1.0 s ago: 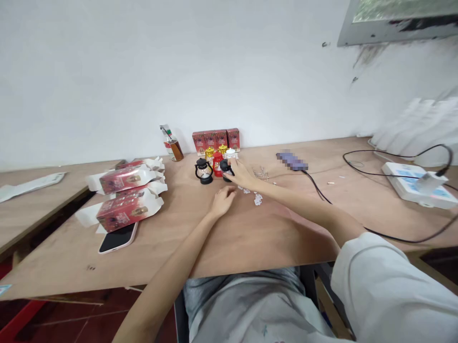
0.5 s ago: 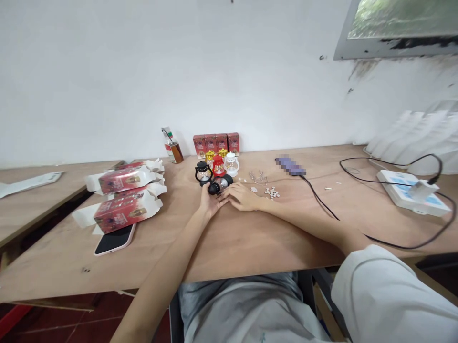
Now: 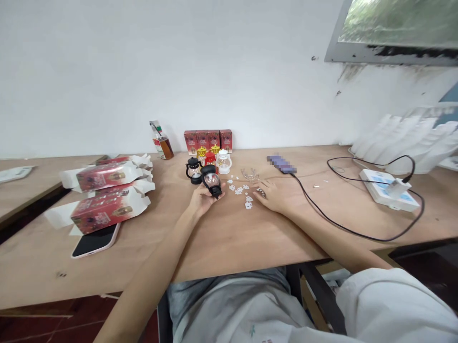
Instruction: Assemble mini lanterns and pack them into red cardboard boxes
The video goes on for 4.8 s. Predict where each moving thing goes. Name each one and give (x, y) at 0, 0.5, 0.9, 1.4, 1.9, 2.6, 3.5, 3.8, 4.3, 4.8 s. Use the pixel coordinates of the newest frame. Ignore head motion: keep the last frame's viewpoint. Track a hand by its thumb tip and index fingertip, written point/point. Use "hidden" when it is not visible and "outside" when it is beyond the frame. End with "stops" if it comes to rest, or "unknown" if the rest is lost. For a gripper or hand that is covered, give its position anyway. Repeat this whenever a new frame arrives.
black mini lantern: (212, 181) (216, 181) (226, 193) (229, 198) (228, 195) (230, 196) stops
left hand: (210, 195)/(214, 177) (228, 190)/(216, 175) (231, 198)/(232, 187) (232, 202)/(236, 192) (232, 201)/(234, 188) (233, 202)/(235, 190) stops
right hand: (255, 191)/(251, 188) (247, 195)/(245, 196) (245, 191)/(244, 192) (236, 203)/(233, 204) (259, 189)/(256, 192) (251, 191)/(251, 194) (244, 191)/(243, 190) (260, 184)/(262, 187) (251, 188)/(252, 190) (237, 200)/(237, 201)

